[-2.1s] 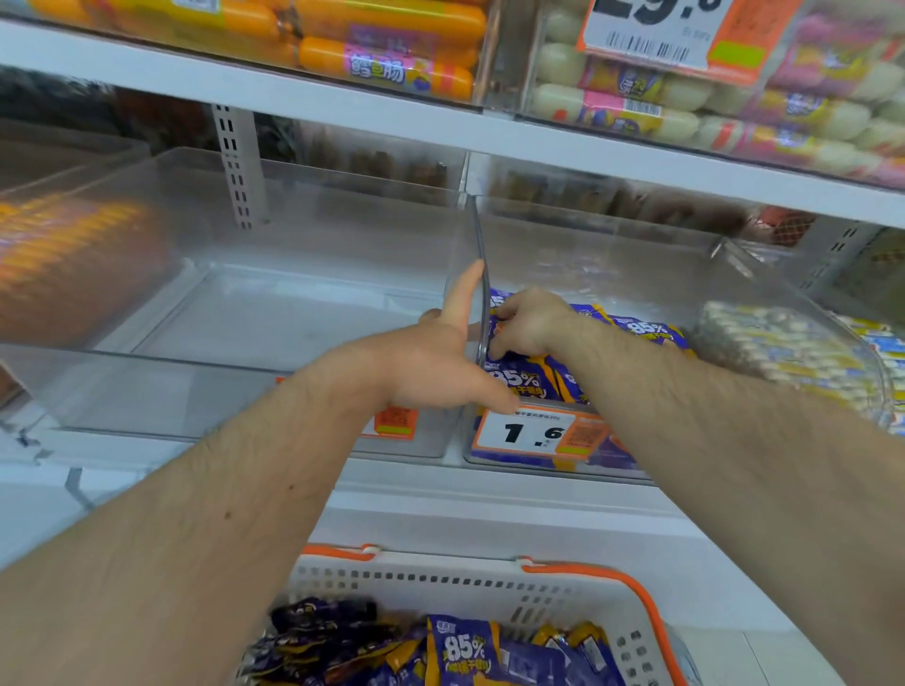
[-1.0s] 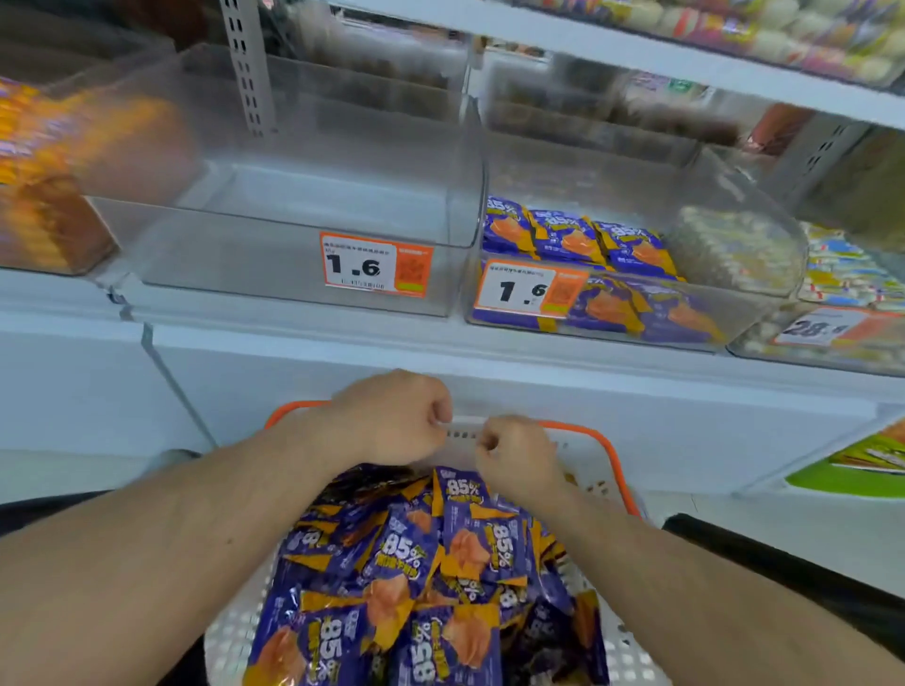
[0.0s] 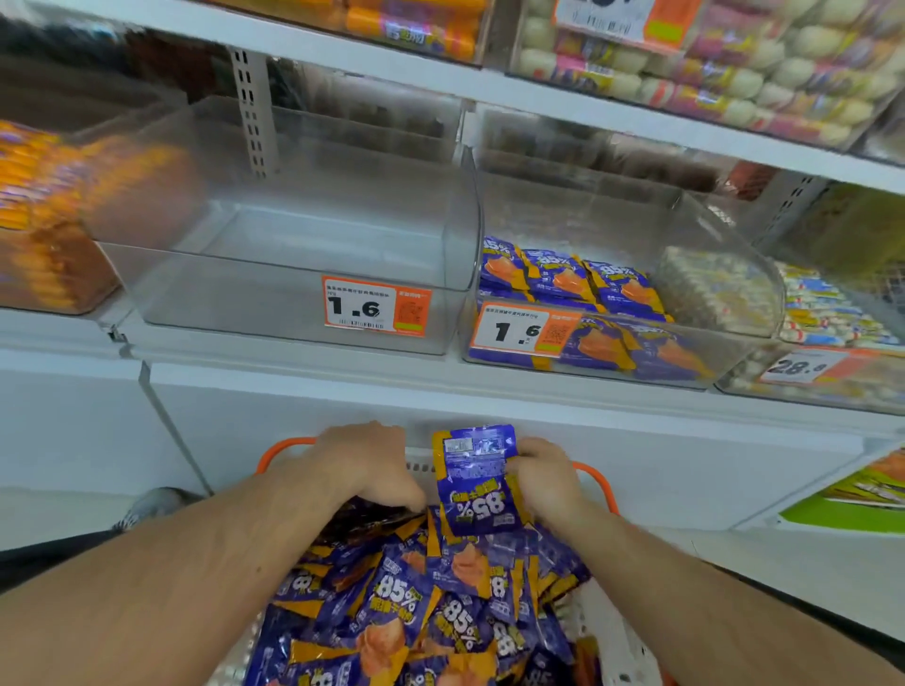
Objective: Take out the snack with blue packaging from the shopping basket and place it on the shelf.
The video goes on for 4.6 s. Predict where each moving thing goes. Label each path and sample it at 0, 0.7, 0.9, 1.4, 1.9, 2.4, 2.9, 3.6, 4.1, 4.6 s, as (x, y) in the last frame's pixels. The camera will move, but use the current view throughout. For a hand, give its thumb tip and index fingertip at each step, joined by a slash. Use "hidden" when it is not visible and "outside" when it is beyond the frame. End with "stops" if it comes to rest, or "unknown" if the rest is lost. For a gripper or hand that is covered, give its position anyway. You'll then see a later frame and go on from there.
blue 85% snack packet: (477, 481) (525, 397) (517, 382) (580, 340) (551, 272) (544, 274) (545, 264) (563, 271) stops
blue 85% snack packet: (464, 563) (464, 563) (464, 563) (464, 563) (464, 563) (464, 563) (464, 563) (458, 540) (433, 589) (481, 452)
left hand: (425, 502)/(401, 443) (495, 377)/(540, 371) (521, 338)/(542, 357) (509, 263)/(535, 189) (504, 237)/(490, 192) (505, 237)/(488, 190) (501, 233)/(497, 200) (438, 484)/(442, 490) (433, 476)/(442, 468) (478, 441)/(486, 432)
right hand: (509, 468)/(489, 463) (622, 429)/(569, 408) (580, 414)/(561, 396) (637, 352)/(618, 324) (553, 259)/(586, 270) (515, 270)/(564, 279) (557, 234)/(566, 241) (423, 582)/(444, 578) (470, 546)/(451, 531) (514, 405)/(507, 391)

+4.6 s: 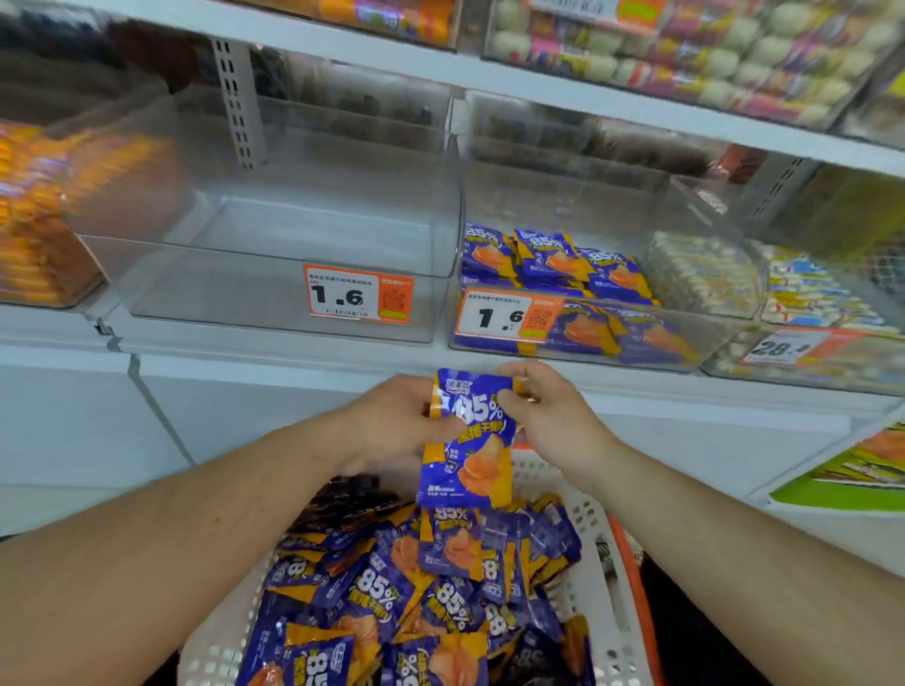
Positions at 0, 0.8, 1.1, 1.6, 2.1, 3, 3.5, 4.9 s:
blue 85% snack packet: (470, 438) (619, 209) (594, 249) (594, 262) (612, 267) stops
blue 85% snack packet: (455, 539) (455, 539) (455, 539) (455, 539) (455, 539) (446, 526) (435, 458) (482, 278)
left hand: (463, 426)/(471, 418) (573, 220)/(580, 238) (544, 260)/(545, 261) (554, 265)/(540, 280) (517, 355)/(525, 350) (400, 482)/(388, 487) (437, 433)/(443, 456) (421, 372)/(440, 275)
right hand: (498, 391)/(492, 377) (599, 243)/(635, 207) (583, 249)/(613, 229) (606, 266)/(608, 272) (555, 291)/(567, 323) (405, 537)/(464, 522) (446, 459)/(466, 476) (500, 284)/(507, 286)

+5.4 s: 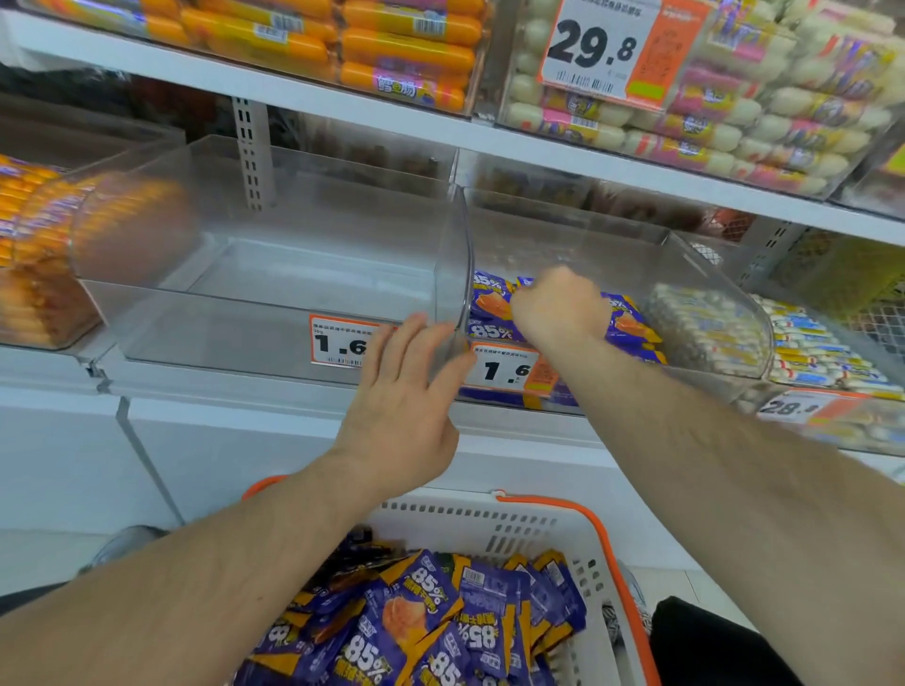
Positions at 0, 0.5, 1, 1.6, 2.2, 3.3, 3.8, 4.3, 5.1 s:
blue 85% snack packet: (441, 659) (441, 659) (441, 678) (469, 540) (533, 403) (568, 343) (559, 344) (575, 365) (575, 365)
left hand: (431, 418)/(459, 354) (399, 572)/(388, 579) (402, 565)/(392, 571) (457, 568)/(455, 558) (523, 450)/(551, 412) (476, 436)/(499, 340) (495, 409)/(514, 316) (488, 439)/(516, 386) (393, 578)/(382, 580)
right hand: (530, 288)/(534, 306) (464, 588)/(470, 598) (462, 642)/(460, 627) (479, 460)/(486, 468) (470, 405)/(523, 348) (562, 369)/(566, 367) (544, 362)/(570, 356) (578, 293)/(596, 293) (400, 652)/(403, 650)

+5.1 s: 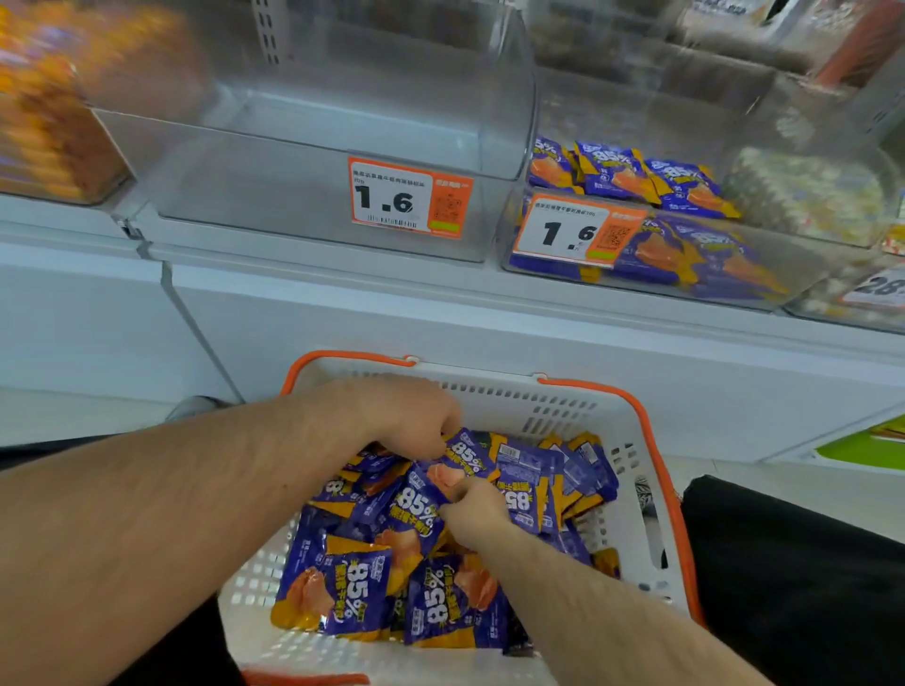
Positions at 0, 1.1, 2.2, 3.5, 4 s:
blue 85% snack packet: (470, 526) (682, 233) (707, 263) (732, 265) (732, 265)
left hand: (440, 441)/(429, 442) (755, 334)/(752, 273) (610, 287)/(657, 171) (455, 388)/(472, 356) (454, 397)/(444, 386)
right hand: (443, 508)/(446, 506) (661, 209)/(695, 196) (673, 219)/(679, 216) (448, 463)/(482, 440) (443, 467)/(483, 475)

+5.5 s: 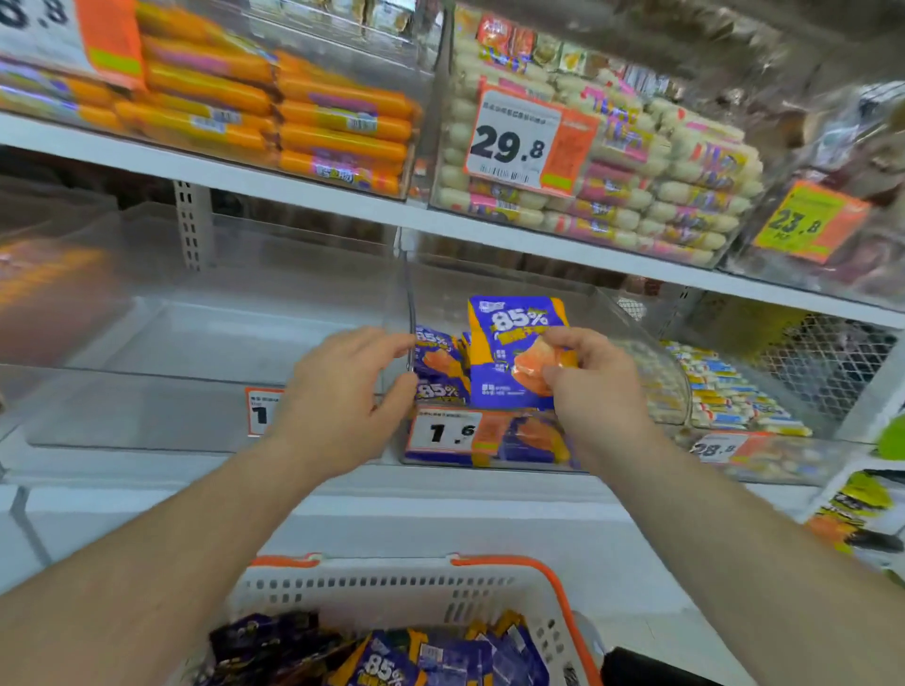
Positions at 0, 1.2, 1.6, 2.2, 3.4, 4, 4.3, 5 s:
blue 85% snack packet: (515, 351) (435, 343) (438, 352) stops
blue 85% snack packet: (385, 668) (385, 668) (385, 668) (385, 668) (416, 596) (461, 519) (488, 500) (515, 337)
left hand: (415, 374)/(411, 353) (423, 404)/(396, 387) (430, 429)/(418, 404) (363, 613)/(377, 598) (378, 592)/(375, 592) (460, 533)/(455, 509) (495, 512)/(485, 488) (440, 332)/(426, 301)
right hand: (532, 366)/(535, 339) (413, 361)/(435, 353) (473, 318)/(462, 325) outside (448, 577)/(442, 561) (448, 591)/(489, 502) (487, 580)/(515, 494) (501, 333)/(531, 331)

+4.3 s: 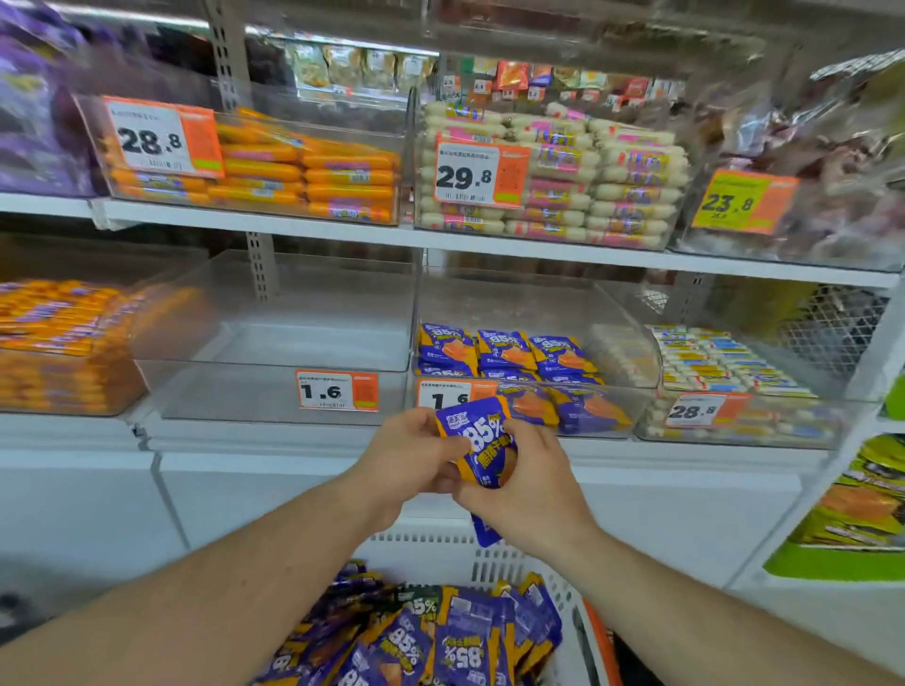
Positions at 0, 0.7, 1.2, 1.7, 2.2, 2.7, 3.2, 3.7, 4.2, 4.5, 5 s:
blue 85% snack packet: (481, 453) (512, 327) (496, 345) (496, 348) (504, 348) stops
blue 85% snack packet: (400, 652) (400, 652) (400, 652) (400, 652) (400, 652) (401, 645) (428, 584) (473, 419) (539, 318) (544, 338) (549, 352)
left hand: (467, 445)/(463, 431) (438, 324)/(428, 302) (435, 328)/(432, 307) (430, 328)/(430, 306) (400, 498)/(407, 471) (374, 609)/(383, 588) (399, 568)/(379, 541) (455, 423)/(458, 407) (504, 307)/(502, 329) (483, 342)/(478, 353) (482, 349)/(477, 360)
right hand: (456, 486)/(483, 432) (492, 323)/(523, 321) (470, 347)/(503, 352) (492, 328)/(512, 339) (424, 487)/(440, 499) outside/(394, 685) (456, 550)/(441, 553) (450, 444)/(479, 394) (517, 333)/(542, 306) (527, 331)/(553, 325) (555, 356)/(559, 335)

